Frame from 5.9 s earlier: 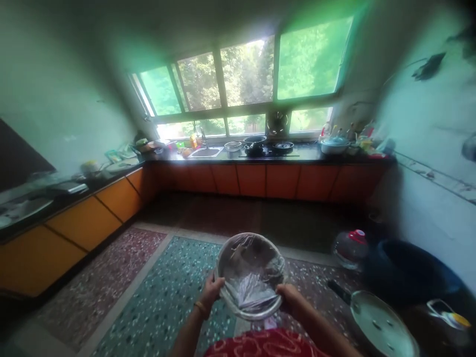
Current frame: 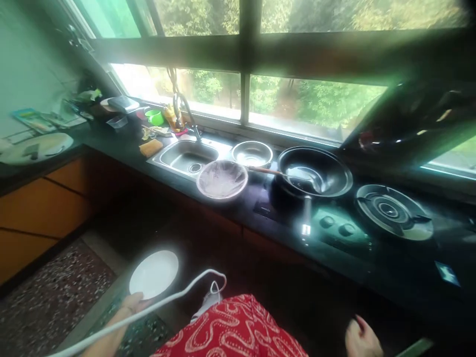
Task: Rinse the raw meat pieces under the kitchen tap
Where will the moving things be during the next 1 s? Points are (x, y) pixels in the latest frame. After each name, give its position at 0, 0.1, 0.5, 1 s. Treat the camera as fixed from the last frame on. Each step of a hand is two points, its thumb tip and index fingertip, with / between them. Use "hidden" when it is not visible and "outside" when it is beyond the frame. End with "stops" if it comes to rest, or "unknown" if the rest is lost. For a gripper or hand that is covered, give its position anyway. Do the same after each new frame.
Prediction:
small floral dish: hidden hidden (155, 202) (156, 181)
right hand: (329, 296)/(324, 293) (314, 283)/(310, 279) (241, 186)/(248, 184) (248, 176)/(250, 181)

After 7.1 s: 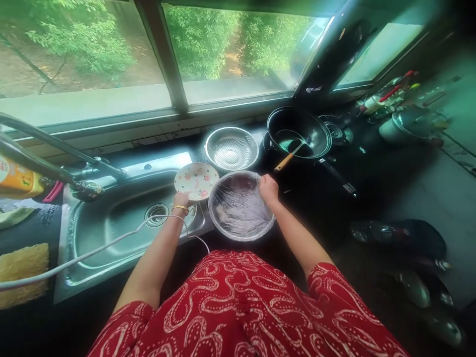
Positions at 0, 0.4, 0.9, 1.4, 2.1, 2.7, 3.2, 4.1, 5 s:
clear plastic wrap: (242, 205) (242, 205) (249, 210) (233, 209) (265, 233) (320, 205) (276, 197) stops
left hand: (191, 192)/(189, 191) (207, 201)/(210, 207) (223, 220)/(222, 222) (224, 219)/(211, 199) (279, 246)/(286, 243) (239, 220)/(237, 220) (258, 228)/(249, 216) (254, 232)/(251, 222) (260, 228)/(248, 215)
right hand: (263, 178)/(260, 181) (260, 175)/(258, 178) (264, 174)/(260, 177) (235, 229)/(237, 232) (284, 250)/(277, 234) (337, 196)/(334, 196) (289, 192)/(285, 184) (272, 212)/(268, 205) (270, 211)/(268, 203)

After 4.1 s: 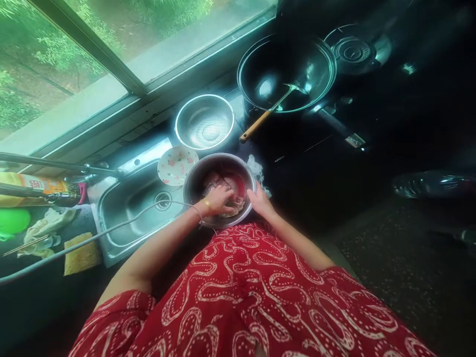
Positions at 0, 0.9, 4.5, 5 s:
large raw fish piece with dark skin: (231, 205) (233, 200) (90, 218) (105, 218)
left hand: (234, 211)/(231, 201) (243, 205)/(233, 194) (139, 215)/(126, 205) unknown

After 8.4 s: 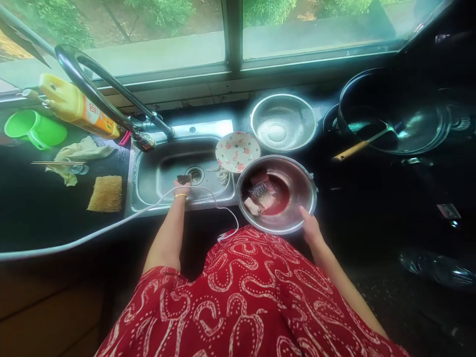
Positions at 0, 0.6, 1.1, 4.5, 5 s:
small pink raw fish piece: (252, 206) (252, 206) (255, 201) (103, 189) (169, 180)
left hand: (189, 185)/(179, 182) (255, 198)/(256, 196) (259, 195)/(264, 174) (109, 195)/(122, 180) (172, 180)/(171, 176)
right hand: (298, 207)/(294, 206) (298, 204)/(292, 203) (297, 201)/(292, 197) (288, 212)/(288, 208) (276, 220)/(277, 215)

